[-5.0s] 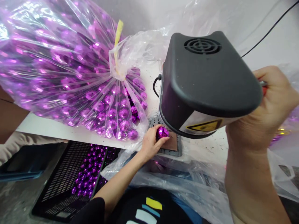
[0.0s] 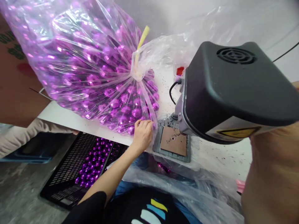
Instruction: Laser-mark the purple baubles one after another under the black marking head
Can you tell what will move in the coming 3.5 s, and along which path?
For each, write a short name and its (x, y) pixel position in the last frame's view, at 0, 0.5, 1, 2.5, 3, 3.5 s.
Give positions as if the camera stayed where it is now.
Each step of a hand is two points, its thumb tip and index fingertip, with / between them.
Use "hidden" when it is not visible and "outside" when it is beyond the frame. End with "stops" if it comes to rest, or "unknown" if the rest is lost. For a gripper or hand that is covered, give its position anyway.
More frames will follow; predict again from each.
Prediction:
purple faceted bauble: hidden (143, 125) (167, 138) (176, 138) stops
left hand: (150, 129)/(154, 123) (150, 129)/(143, 118) (170, 139)/(168, 130) (182, 144)/(180, 134) stops

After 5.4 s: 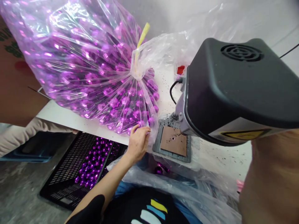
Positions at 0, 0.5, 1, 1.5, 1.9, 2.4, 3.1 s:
purple faceted bauble: hidden (140, 127) (150, 132) (163, 142) (166, 139) (166, 136) (176, 138)
left hand: (149, 135)/(153, 133) (141, 139)/(144, 134) (156, 140)/(149, 124) (158, 135)/(165, 133) (168, 140)/(168, 133) (170, 138)/(168, 129) (179, 142)/(180, 133)

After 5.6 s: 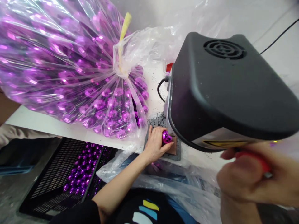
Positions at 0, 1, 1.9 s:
left hand: (172, 143)/(169, 132) (139, 124)/(142, 119) (158, 140)/(158, 128)
right hand: (247, 143)/(232, 135) (257, 89)/(245, 96) (258, 88)/(245, 96)

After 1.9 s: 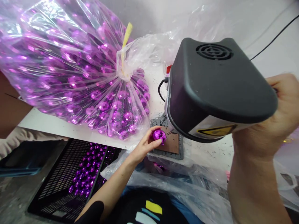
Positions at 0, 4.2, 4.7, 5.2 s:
left hand: (160, 138)/(160, 127) (148, 108)/(147, 100) (145, 129)/(146, 119) (135, 124)/(143, 122)

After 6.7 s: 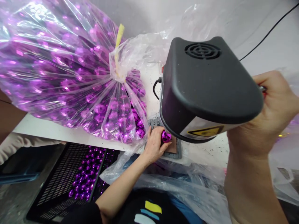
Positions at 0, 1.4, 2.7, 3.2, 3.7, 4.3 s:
purple faceted bauble: (166, 137) (166, 137) (165, 138) (149, 171) hidden hidden
purple faceted bauble: (140, 133) (140, 133) (140, 133) (141, 133) (142, 133) (156, 136)
red machine lever handle: (263, 91) (224, 162) hidden hidden hidden hidden
left hand: (168, 141)/(167, 131) (169, 142)/(169, 130) (167, 143)/(166, 131) (142, 137)/(146, 134) (146, 135)/(141, 129) (157, 135)/(155, 126)
right hand: (241, 82)/(231, 91) (209, 151)/(211, 153) unknown

